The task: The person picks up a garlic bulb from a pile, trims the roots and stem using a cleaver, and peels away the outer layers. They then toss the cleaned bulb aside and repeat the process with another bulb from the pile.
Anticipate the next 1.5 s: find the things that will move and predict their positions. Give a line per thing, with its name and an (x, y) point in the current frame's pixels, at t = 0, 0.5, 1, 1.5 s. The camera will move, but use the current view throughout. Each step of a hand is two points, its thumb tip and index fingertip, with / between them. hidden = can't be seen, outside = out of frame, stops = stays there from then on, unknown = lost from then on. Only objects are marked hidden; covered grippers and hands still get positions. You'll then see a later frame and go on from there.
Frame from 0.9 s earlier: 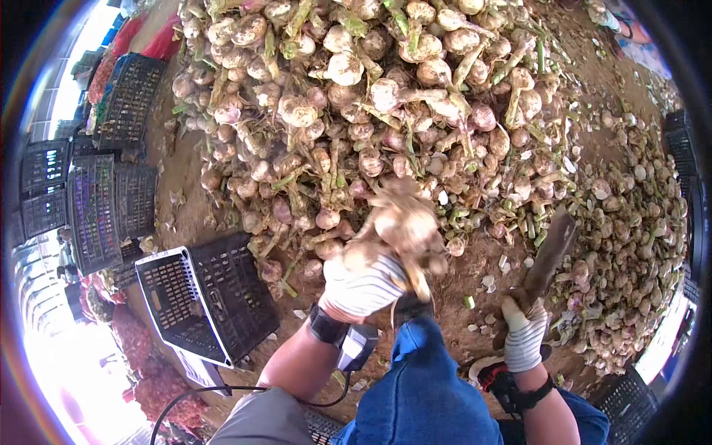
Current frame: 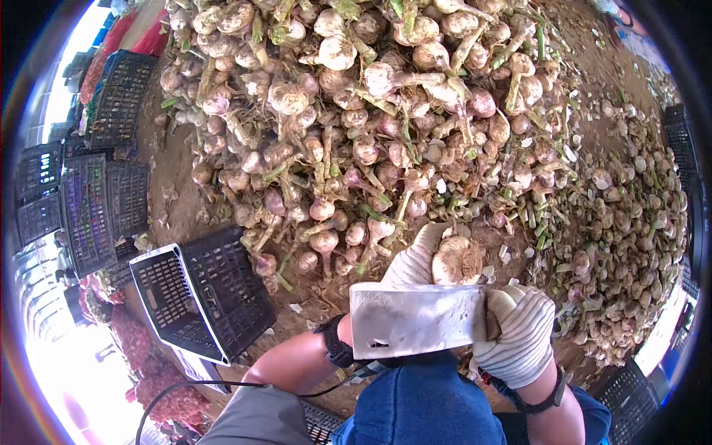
garlic bulb: (457, 261) (464, 279) (453, 259) (467, 276)
steel cleaver: (423, 319) (495, 212) (522, 228) (420, 340)
left hand: (426, 237)/(477, 234) (476, 320)/(478, 228) (473, 292)/(473, 230) (461, 229)/(501, 247)
right hand: (487, 307)/(489, 307) (471, 295)/(476, 259) (509, 265)/(518, 240) (488, 316)/(500, 316)

